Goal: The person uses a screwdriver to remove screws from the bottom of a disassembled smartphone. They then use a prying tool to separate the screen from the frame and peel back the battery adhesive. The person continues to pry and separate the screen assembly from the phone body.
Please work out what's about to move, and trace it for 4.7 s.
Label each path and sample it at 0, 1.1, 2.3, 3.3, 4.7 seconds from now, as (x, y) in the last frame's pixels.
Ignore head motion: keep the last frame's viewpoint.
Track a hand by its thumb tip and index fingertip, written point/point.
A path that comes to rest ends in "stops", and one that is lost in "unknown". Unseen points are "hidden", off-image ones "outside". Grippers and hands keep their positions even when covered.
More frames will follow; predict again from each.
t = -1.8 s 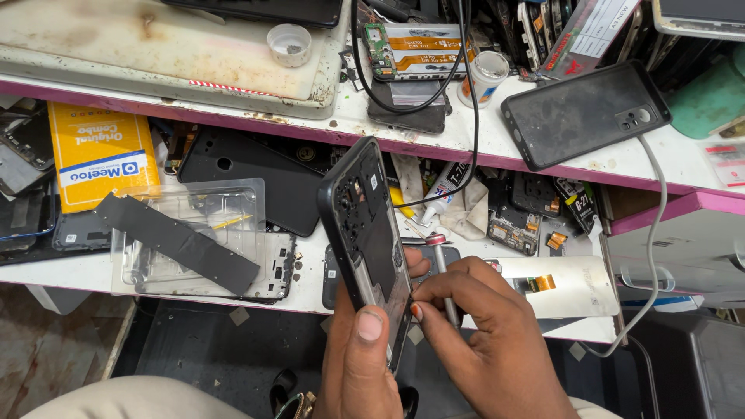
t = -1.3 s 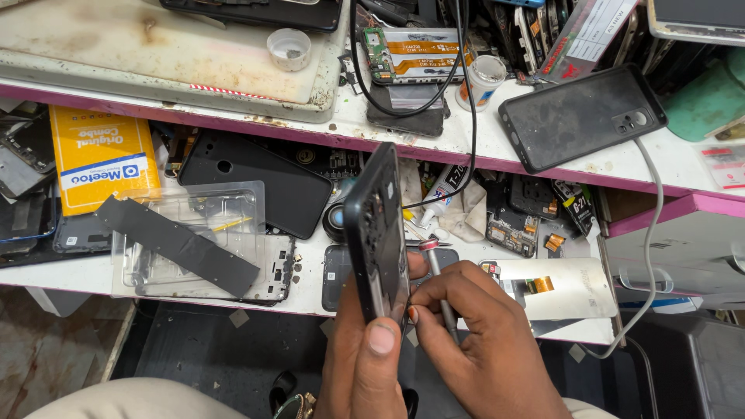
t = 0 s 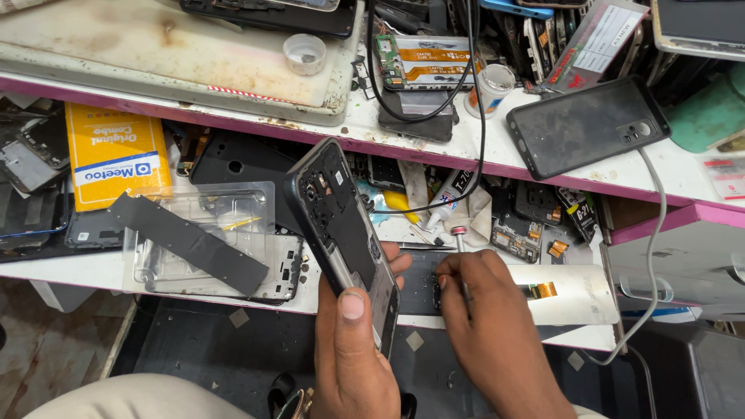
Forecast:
black disassembled smartphone: (345, 242) (345, 250) (346, 246) (350, 253) (394, 270)
silver screwdriver with pink cap: (463, 262) (571, 252) stops
thin metal prying blade: hidden hidden (480, 291) (479, 323) (540, 269)
white display panel with orange flex cable: (561, 294) (544, 299) (573, 292) (583, 290) (583, 295)
left hand: (342, 292)/(373, 245) (344, 291)/(367, 244) (346, 281)/(367, 241) (341, 286)/(379, 245) (381, 276)/(410, 268)
right hand: (445, 282)/(446, 272) (509, 320)/(539, 243) (506, 335)/(517, 256) (484, 354)/(492, 326) (557, 284)/(546, 265)

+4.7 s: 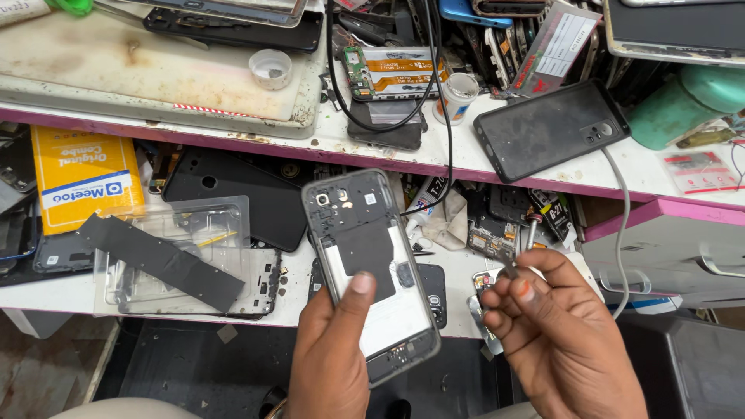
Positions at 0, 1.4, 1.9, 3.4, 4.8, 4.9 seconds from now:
black disassembled smartphone: (370, 275) (434, 300) (386, 309) (314, 281) (315, 265) (290, 255)
thin metal prying blade: (510, 268) hidden hidden (407, 331) (401, 321) (402, 321)
left hand: (357, 282)/(387, 273) (345, 314)/(371, 233) (386, 287)/(347, 236) (342, 269)/(290, 240) (360, 271)/(291, 224) (328, 252)/(260, 216)
right hand: (526, 282)/(516, 264) (482, 307)/(478, 312) (471, 349)/(429, 286) (409, 340)/(416, 337) (410, 341)/(414, 331) (417, 342)/(420, 327)

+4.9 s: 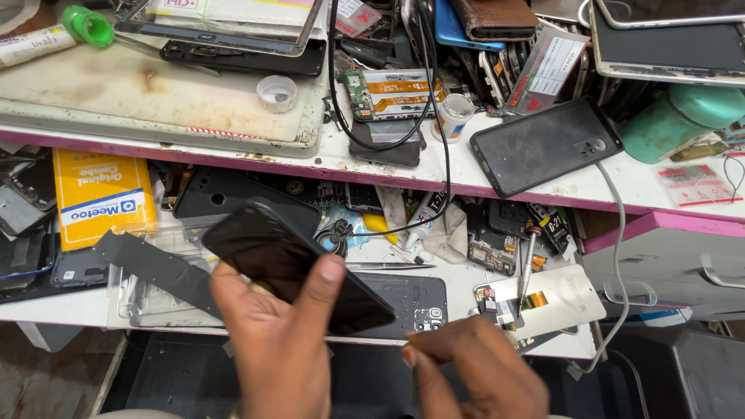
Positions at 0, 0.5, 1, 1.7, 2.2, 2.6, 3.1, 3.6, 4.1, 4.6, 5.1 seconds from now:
black disassembled smartphone: (297, 265) (342, 291) (345, 292) (355, 302) (434, 340) (382, 312) (373, 319) (371, 322) (375, 322) (383, 333) (410, 341)
thin metal prying blade: (403, 329) (410, 325) (416, 322) (411, 325) (488, 304) (464, 300) (464, 300) (464, 300) (462, 331) (473, 304) (515, 337)
left hand: (332, 262)/(269, 230) (353, 273)/(321, 252) (360, 275)/(329, 256) (379, 287)/(356, 246) (458, 353)/(436, 279) (382, 291)/(376, 253) (354, 274)/(359, 252) (356, 272)/(361, 249) (359, 274)/(364, 251) (378, 289)/(384, 261) (433, 321)/(428, 299)
right hand: (417, 348)/(421, 334) (460, 311)/(465, 292) (426, 341)/(424, 310) (420, 342)/(430, 319) (491, 317)/(511, 303) (527, 295)/(539, 277) (468, 371)/(463, 314) (468, 378)/(463, 314) (471, 373)/(470, 303) (492, 318)/(498, 307) (514, 336)/(510, 307)

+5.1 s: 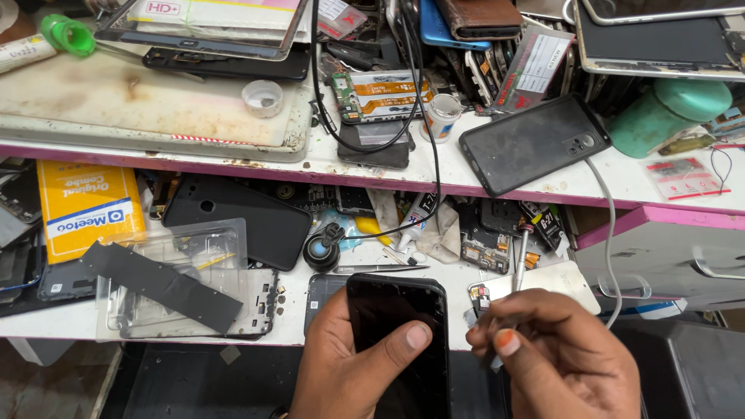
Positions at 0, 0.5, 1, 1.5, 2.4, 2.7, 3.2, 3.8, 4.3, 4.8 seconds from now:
black disassembled smartphone: (399, 343) (411, 350) (408, 350) (406, 349) (401, 362) (398, 342) (401, 348) (403, 349) (392, 349) (390, 356)
thin metal prying blade: (501, 338) (475, 316) (470, 318) (467, 327) (469, 352) (464, 339) (467, 348) (463, 352) (449, 339) (457, 353)
left hand: (421, 323)/(416, 300) (433, 337)/(429, 308) (430, 337)/(428, 304) (440, 355)/(417, 328) (432, 389)/(414, 352) (426, 373)/(410, 324) (430, 381)/(413, 330) (434, 385)/(411, 336) (423, 386)/(404, 332) (421, 394)/(387, 353)
right hand: (505, 335)/(500, 306) (487, 340)/(484, 316) (487, 340)/(485, 323) (478, 338)/(483, 326) (480, 367)/(484, 351) (476, 350)/(482, 334) (480, 360)/(478, 346) (481, 363)/(477, 351) (448, 345)/(447, 336) (456, 365)/(446, 353)

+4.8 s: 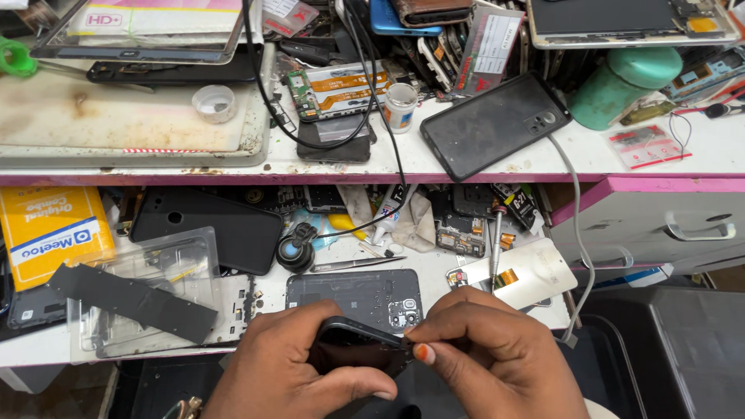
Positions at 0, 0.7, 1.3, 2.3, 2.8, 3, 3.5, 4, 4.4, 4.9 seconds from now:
black disassembled smartphone: (361, 351) (364, 341) (362, 352) (357, 349) (340, 342) (341, 343) (347, 338) (356, 344) (355, 345) (365, 353)
thin metal prying blade: (410, 343) (421, 335) (415, 342) (409, 341) (403, 327) (406, 332) (411, 331) (418, 331) (415, 331) (423, 334)
left hand: (392, 386)/(359, 348) (383, 347)/(362, 332) (354, 328)/(361, 315) (349, 321)/(352, 308) (378, 347)/(365, 339) (379, 349)/(363, 341) (363, 318)/(354, 309) (387, 344)/(381, 342) (385, 345)/(379, 341) (416, 383)/(397, 354)
right hand: (427, 354)/(417, 342) (436, 343)/(439, 326) (429, 347)/(431, 336) (416, 346)/(423, 337) (414, 337)/(417, 325) (420, 342)/(419, 333) (411, 331)/(414, 322) (433, 341)/(432, 325) (431, 342)/(431, 323) (429, 342)/(444, 332)

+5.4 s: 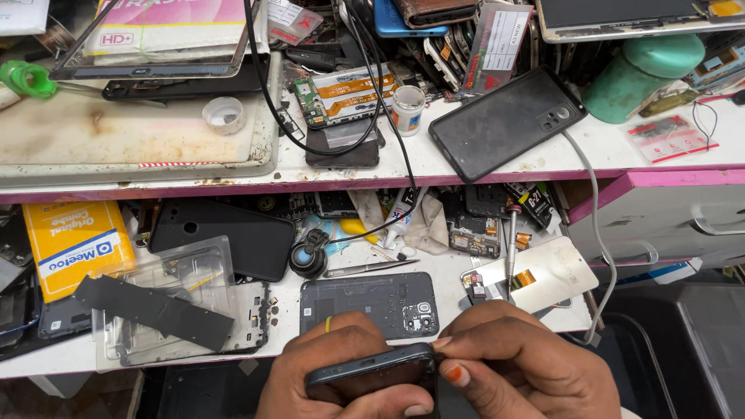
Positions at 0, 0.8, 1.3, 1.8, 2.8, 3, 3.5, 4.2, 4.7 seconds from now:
black disassembled smartphone: (374, 376) (355, 365) (358, 368) (360, 372) (352, 397) (353, 391) (346, 382) (338, 368) (343, 392)
thin metal prying blade: (438, 357) (425, 352) (424, 359) (423, 353) (410, 387) (406, 386) (403, 379) (390, 386) (382, 391)
left hand: (420, 400)/(394, 371) (393, 387)/(378, 377) (392, 392)/(379, 380) (403, 411)/(379, 382) outside/(364, 414) outside/(350, 406) outside/(351, 398) (365, 401)/(336, 385) outside/(333, 410)
right hand: (454, 367)/(449, 349) (442, 362)/(441, 346) (438, 366)/(439, 354) (432, 359)/(442, 348) (424, 395)/(421, 386) (422, 394)/(417, 384) (425, 393)/(413, 374) (400, 361)/(385, 351) (396, 397)/(391, 393)

